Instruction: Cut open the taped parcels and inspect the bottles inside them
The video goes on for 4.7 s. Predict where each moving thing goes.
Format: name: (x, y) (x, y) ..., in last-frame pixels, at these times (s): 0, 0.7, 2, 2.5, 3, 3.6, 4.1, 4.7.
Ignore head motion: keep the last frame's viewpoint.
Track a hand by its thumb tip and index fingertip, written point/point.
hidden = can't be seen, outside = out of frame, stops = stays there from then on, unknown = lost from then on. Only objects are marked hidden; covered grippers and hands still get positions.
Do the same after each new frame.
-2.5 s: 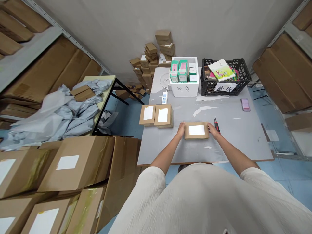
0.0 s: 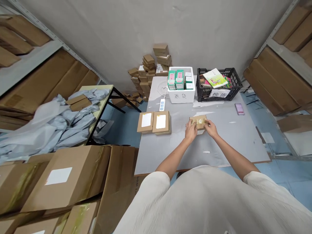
taped cardboard parcel: (199, 123) (192, 125) (196, 128) stops
red and black utility knife: (214, 128) (214, 128) (214, 128) (214, 128) (219, 127) (218, 124) (217, 117) (185, 126)
left hand: (195, 127)/(197, 123) (197, 127)/(199, 124) (187, 132)/(189, 128) (186, 135)/(188, 129) (186, 135)/(187, 131) (186, 135)/(186, 131) (187, 135)/(187, 130) (186, 132)/(186, 130)
right hand: (204, 125)/(204, 121) (203, 119)/(198, 120) (204, 129)/(205, 129) (209, 130)/(208, 127) (213, 133)/(214, 132) (213, 135)/(215, 132) (214, 123)/(213, 124) (196, 129)/(196, 128)

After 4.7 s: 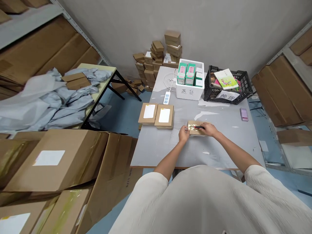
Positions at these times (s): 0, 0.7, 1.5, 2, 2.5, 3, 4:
red and black utility knife: (200, 127) (199, 127) (197, 127) (200, 127) (208, 127) (208, 127) (222, 128)
left hand: (188, 130)/(189, 128) (189, 130)/(188, 128) (188, 131)/(189, 124) (188, 131)/(189, 125) (187, 131)/(189, 125) (196, 133)/(196, 125) (195, 133)/(197, 126)
right hand: (200, 128)/(199, 128) (200, 128)/(198, 128) (200, 127)/(200, 128) (204, 128)/(203, 128) (209, 128)/(210, 129) (211, 128)/(211, 128) (225, 129)/(224, 130)

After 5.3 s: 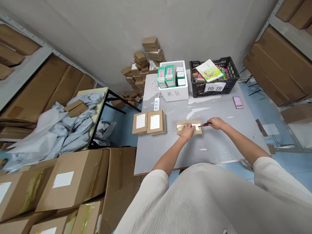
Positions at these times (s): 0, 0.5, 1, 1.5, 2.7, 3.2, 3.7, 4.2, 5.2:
red and black utility knife: (206, 124) (206, 124) (211, 130) (212, 128) (209, 130) (210, 130) (209, 129) (209, 127) (212, 121)
left hand: (193, 135)/(194, 129) (193, 135)/(194, 129) (193, 135)/(194, 129) (194, 131)/(195, 124) (192, 127)/(194, 120) (192, 128)/(194, 121) stops
right hand: (209, 124)/(208, 125) (209, 124)/(208, 125) (208, 131)/(210, 132) (211, 129)/(212, 131) (210, 132)/(206, 127) (212, 132)/(209, 128) (211, 131)/(207, 127) (211, 130)/(208, 126) (214, 124)/(212, 119)

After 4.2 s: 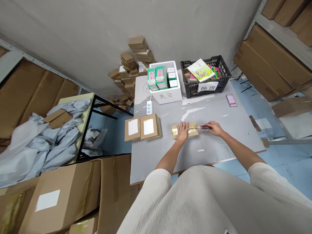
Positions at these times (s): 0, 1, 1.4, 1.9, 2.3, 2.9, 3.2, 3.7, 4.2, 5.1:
red and black utility knife: (205, 127) (208, 121) (195, 122) (194, 127) (192, 128) (190, 118) (195, 122) (201, 126) (203, 125) (200, 124)
left hand: (188, 129)/(188, 124) (188, 130)/(189, 125) (188, 138)/(186, 130) (181, 134)/(183, 131) (185, 133)/(184, 128) (186, 139)/(188, 128) (184, 136)/(188, 127) (188, 134)/(189, 128) stops
right hand: (207, 130)/(203, 126) (210, 124)/(207, 119) (196, 126)/(194, 123) (195, 130)/(195, 127) (192, 131)/(193, 130) (191, 122)/(191, 120) (195, 126)/(196, 125) (202, 126)/(202, 128) stops

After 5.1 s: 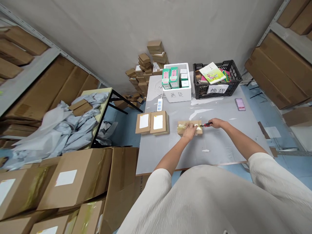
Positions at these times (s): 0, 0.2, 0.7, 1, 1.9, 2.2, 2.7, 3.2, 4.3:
red and black utility knife: (207, 125) (209, 127) (212, 129) (212, 131) (213, 133) (214, 129) (210, 131) (210, 132) (210, 127)
left hand: (194, 134)/(197, 127) (193, 134)/(197, 128) (194, 134)/(198, 128) (194, 134)/(198, 128) (194, 134)/(198, 128) (197, 132)/(197, 123) (194, 128)/(195, 120) stops
right hand: (209, 127)/(209, 126) (210, 130)/(211, 130) (209, 132)/(211, 132) (210, 133)/(211, 133) (211, 135)/(213, 136) (211, 130)/(213, 131) (211, 133)/(207, 129) (211, 134)/(207, 129) (213, 131)/(212, 126)

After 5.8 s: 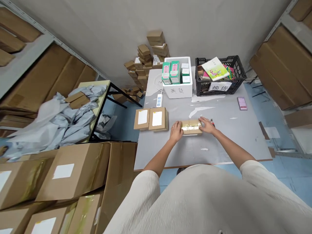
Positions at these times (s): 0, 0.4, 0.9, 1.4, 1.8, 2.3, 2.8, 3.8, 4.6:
left hand: (181, 130)/(182, 122) (181, 131)/(176, 123) (182, 132)/(181, 122) (181, 126)/(181, 118) (180, 125)/(181, 118) (182, 139)/(183, 121) (184, 139)/(184, 121) (183, 139)/(186, 125) (181, 137)/(183, 126)
right hand: (200, 127)/(198, 119) (202, 126)/(199, 120) (202, 119)/(201, 117) (201, 125)/(200, 120) (201, 128)/(200, 121) (200, 136)/(200, 120) (196, 131)/(199, 119) (203, 129)/(199, 119) (203, 129)/(199, 119)

